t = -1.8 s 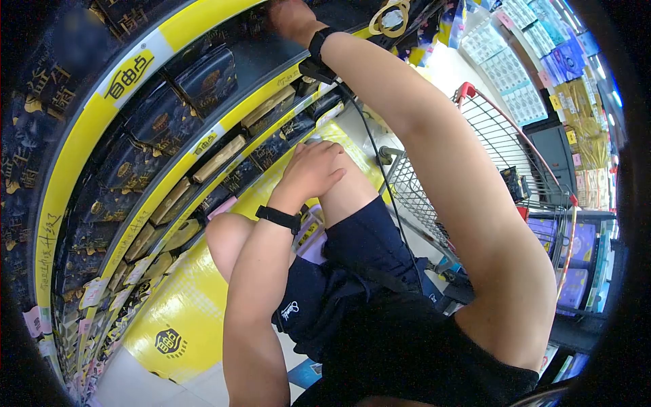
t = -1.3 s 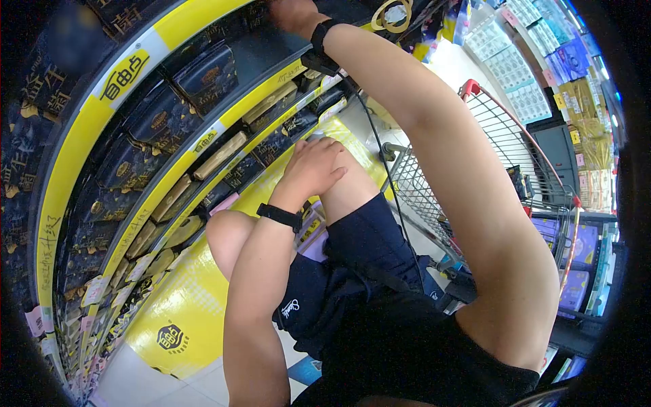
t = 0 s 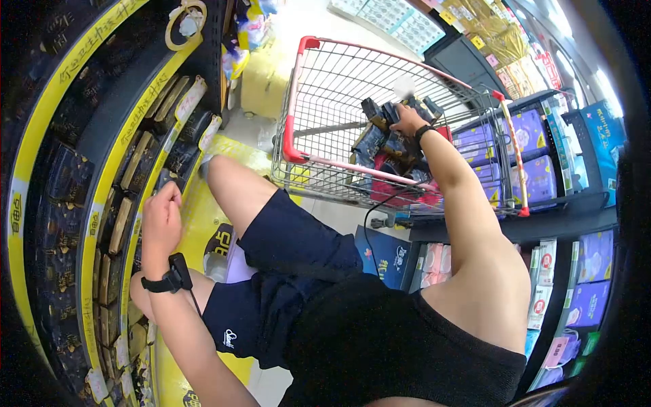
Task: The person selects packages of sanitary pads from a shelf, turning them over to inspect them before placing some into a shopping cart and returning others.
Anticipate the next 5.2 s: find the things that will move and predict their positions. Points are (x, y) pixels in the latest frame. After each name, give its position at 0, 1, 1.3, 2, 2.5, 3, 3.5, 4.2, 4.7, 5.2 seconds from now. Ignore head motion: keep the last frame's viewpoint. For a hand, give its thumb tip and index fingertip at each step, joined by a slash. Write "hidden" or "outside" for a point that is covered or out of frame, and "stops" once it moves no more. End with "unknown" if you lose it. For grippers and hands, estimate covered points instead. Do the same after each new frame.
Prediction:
navy and gold sanitary pad pack: (391, 113) (354, 83) (224, 175) (129, 200) (138, 182) (145, 171) (148, 181) (87, 101) (82, 117) (79, 116)
left hand: (172, 201)/(174, 203) (174, 207)/(177, 204) (160, 235)/(188, 174) (120, 213)/(114, 200) (129, 200)/(120, 179) (139, 210)/(130, 184) (164, 217)/(135, 186) (145, 208)/(134, 196) (136, 216)/(126, 208) (124, 220)/(117, 216)
right hand: (392, 128)/(396, 103) (374, 71)/(372, 61) (253, 144)/(209, 120) (148, 206)/(135, 191) (137, 171)/(133, 164) (133, 163)/(138, 151) (135, 159)/(141, 155) (89, 99)/(102, 65) (77, 131)/(76, 89) (78, 119)/(66, 103)

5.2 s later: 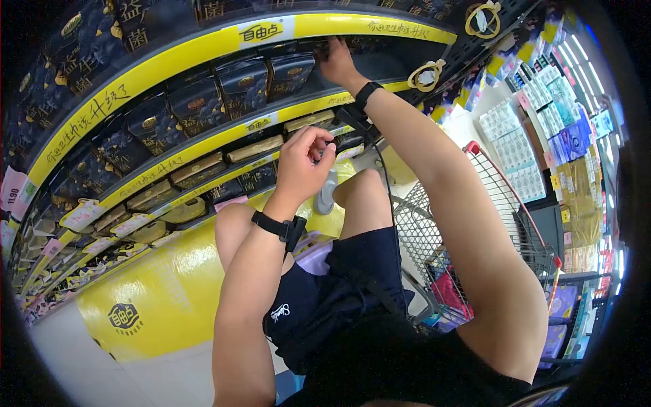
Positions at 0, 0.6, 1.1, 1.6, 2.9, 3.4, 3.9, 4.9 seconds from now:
left hand: (331, 148)/(329, 141) (335, 142)/(333, 138) (343, 146)/(341, 141) (344, 152)/(343, 147) (349, 167)/(344, 160) (350, 167)/(345, 160) (351, 170)/(347, 161) (357, 173)/(359, 166)
right hand: (316, 52)/(319, 32) (321, 58)/(325, 32) (322, 61)/(317, 36) (332, 55)/(325, 36) (321, 53)/(316, 46) (328, 51)/(323, 41) (321, 52)/(329, 34) (470, 267)/(484, 254)

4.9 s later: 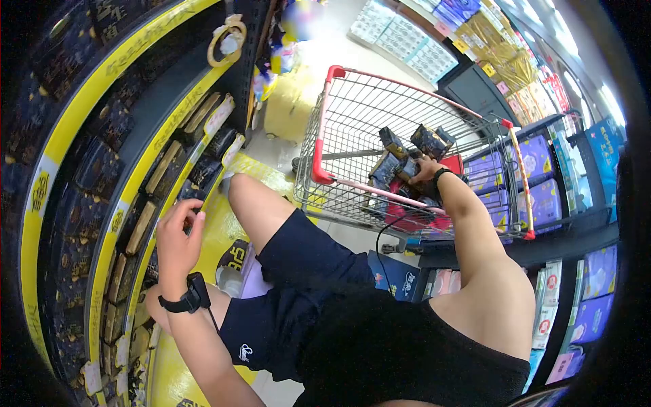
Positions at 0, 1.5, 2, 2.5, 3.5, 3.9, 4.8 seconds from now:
navy and gold sanitary pad pack: (409, 169) (164, 216) (169, 193) (171, 170) (153, 185) (171, 181) (160, 143)
left hand: (201, 215)/(198, 205) (138, 220)/(141, 205) (168, 191)/(163, 179) (150, 186)/(139, 175) (140, 198)/(124, 191) (185, 201)/(165, 188) (173, 192)/(139, 187)
right hand: (412, 183)/(420, 159) (163, 202)/(159, 208) (166, 184)/(180, 179) (167, 168)/(167, 148) (174, 184)/(164, 157) (171, 146)/(159, 144) (168, 130)/(169, 108)

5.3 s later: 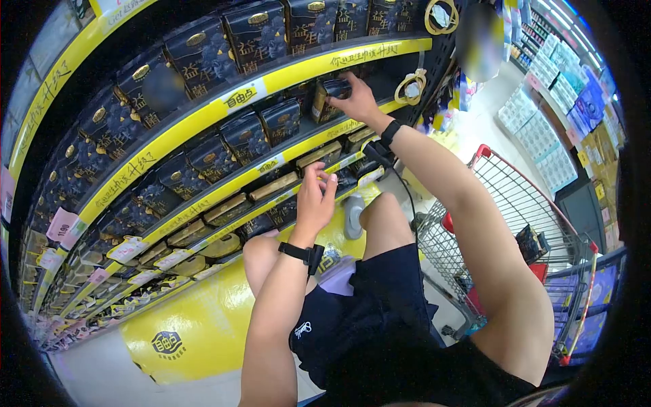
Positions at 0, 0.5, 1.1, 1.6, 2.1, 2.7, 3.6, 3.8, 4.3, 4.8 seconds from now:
navy and gold sanitary pad pack: (331, 99) (315, 106) stops
navy and gold sanitary pad pack: hidden hidden hidden hidden hidden (501, 230) (498, 226) (498, 227) (487, 212) (423, 167)
left hand: (335, 175)/(324, 165) (332, 183)/(322, 171) (341, 189)/(332, 177) (335, 185)/(327, 173) (370, 196)/(367, 181) (375, 204)/(378, 188) (369, 208)/(370, 193) (366, 208)/(368, 192) (369, 211)/(370, 195) (361, 171)/(384, 181)
right hand: (328, 100)/(341, 76) (310, 110)/(320, 81) (315, 115)/(315, 83) (330, 122)/(336, 78) (440, 143)/(440, 142) (496, 233)/(508, 241) (495, 227)/(511, 235) (495, 223)/(508, 233) (496, 207)/(493, 212) (442, 148)/(423, 136)

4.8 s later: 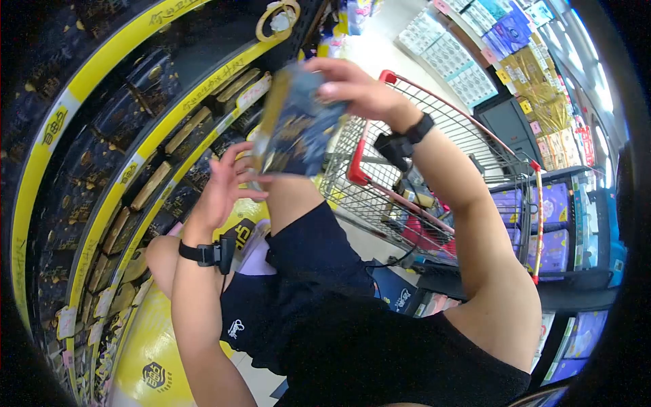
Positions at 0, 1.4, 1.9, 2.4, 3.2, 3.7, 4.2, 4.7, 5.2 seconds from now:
navy and gold sanitary pad pack: (298, 122) (189, 118) (181, 140) (194, 150) (211, 122) (207, 34) (196, 34) stops
left hand: (212, 154)/(255, 149) (191, 151)/(191, 143) (186, 155)/(177, 140) (203, 157)/(170, 140) (216, 135)/(189, 118) (206, 149)/(191, 130) (193, 175)/(166, 151) (211, 167)/(182, 138) (220, 166)/(199, 137)
right hand: (320, 90)/(292, 77) (187, 135)/(195, 97) (191, 133)/(194, 128) (196, 130)/(177, 109) (206, 118)/(192, 89) (198, 37)/(220, 6) (181, 48)/(198, 18) (193, 33)/(196, 25) (195, 29)/(192, 22)

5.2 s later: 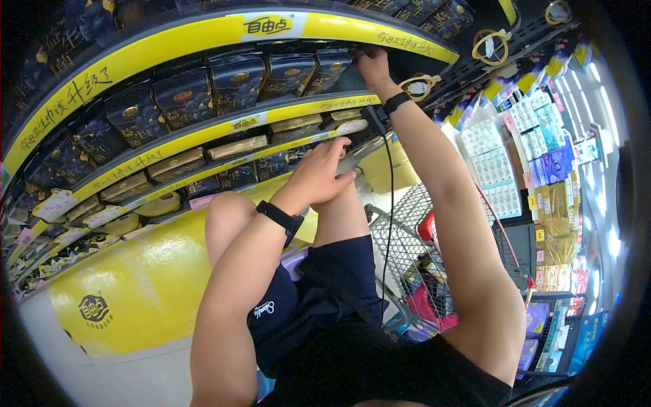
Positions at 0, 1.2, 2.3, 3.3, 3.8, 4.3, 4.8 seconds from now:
navy and gold sanitary pad pack: hidden hidden (429, 245) (340, 160) (340, 149) (342, 143) (346, 135)
left hand: (352, 174)/(347, 142) (351, 196)/(351, 175) (349, 204)/(347, 183) (337, 162)/(323, 132) (341, 145)/(317, 123) (329, 126)/(309, 108) (350, 155)/(332, 118)
right hand: (356, 50)/(356, 42) (465, 201)/(460, 208) (426, 250)/(429, 250) (346, 186)/(350, 158) (344, 181)/(355, 148) (355, 176)/(357, 153) (355, 167)/(364, 143)

